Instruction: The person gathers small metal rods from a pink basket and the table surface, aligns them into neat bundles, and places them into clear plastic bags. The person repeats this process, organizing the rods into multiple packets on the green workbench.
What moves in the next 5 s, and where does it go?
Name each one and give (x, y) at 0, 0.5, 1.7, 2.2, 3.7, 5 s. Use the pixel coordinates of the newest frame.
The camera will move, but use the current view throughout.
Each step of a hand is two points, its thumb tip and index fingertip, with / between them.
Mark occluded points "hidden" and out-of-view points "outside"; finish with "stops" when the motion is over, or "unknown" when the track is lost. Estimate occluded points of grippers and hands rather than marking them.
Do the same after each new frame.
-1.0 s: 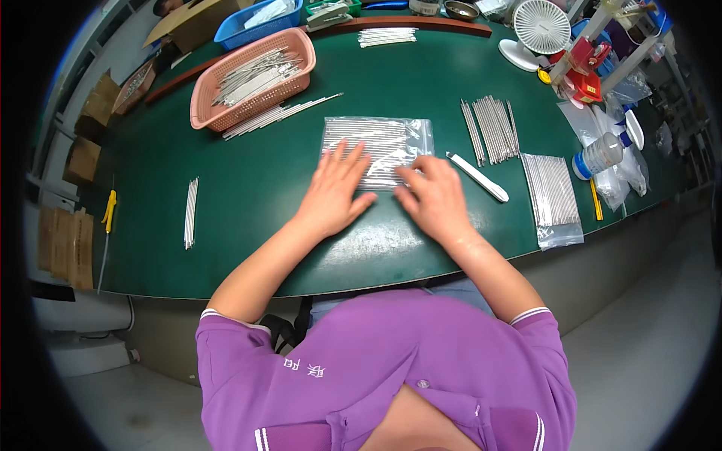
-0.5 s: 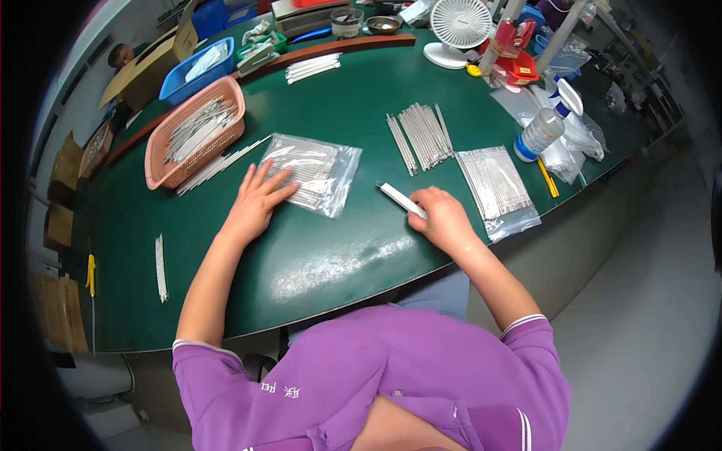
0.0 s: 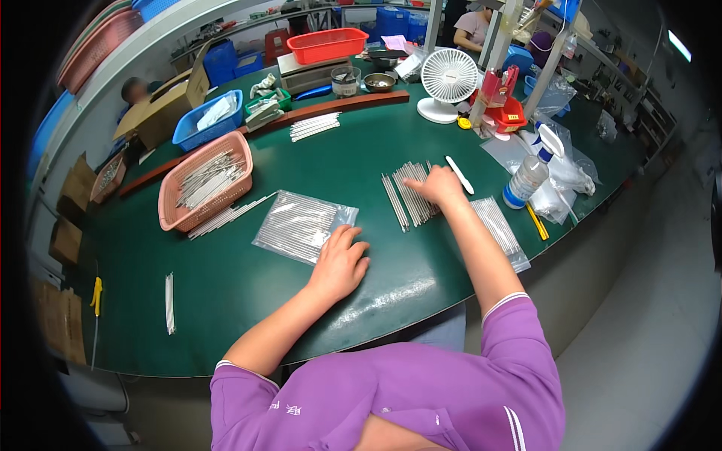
bundle of metal rods: (412, 195) (387, 197) (399, 214) (389, 235) (373, 224) (360, 227)
left hand: (366, 262)/(367, 247) (383, 234)/(379, 212) (412, 220)/(398, 182) (340, 237)/(328, 224) (343, 231)/(337, 226) (323, 224)/(316, 221)
right hand: (405, 185)/(437, 174) (396, 209)/(400, 195) (373, 228)/(375, 222) (368, 240)/(381, 246) (357, 234)/(355, 226) (345, 241)/(342, 226)

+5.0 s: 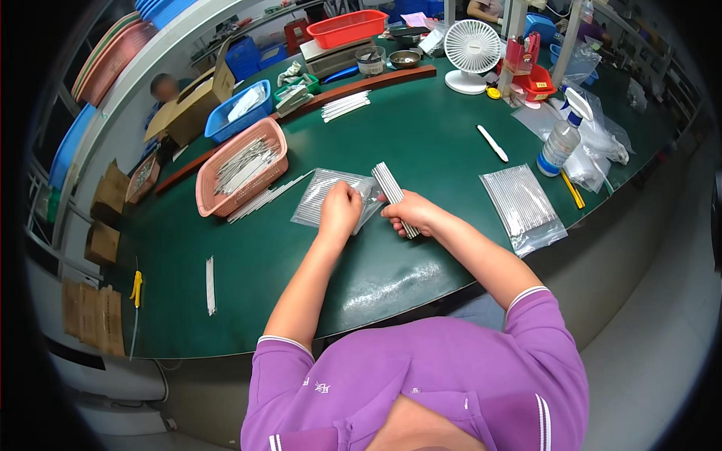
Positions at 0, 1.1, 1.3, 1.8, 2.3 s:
clear plastic bag of metal rods: (335, 200) (318, 201) (314, 201) (333, 208) (366, 218)
bundle of metal rods: (396, 200) (346, 193) (334, 193) hidden hidden
left hand: (359, 199)/(352, 197) (359, 204)/(356, 186) (357, 200)/(352, 183) (338, 198)/(328, 185) (364, 216)/(371, 190)
right hand: (382, 214)/(378, 200) (358, 212)/(354, 202) (345, 202)/(332, 184) (390, 210)/(378, 192) (414, 217)/(415, 210)

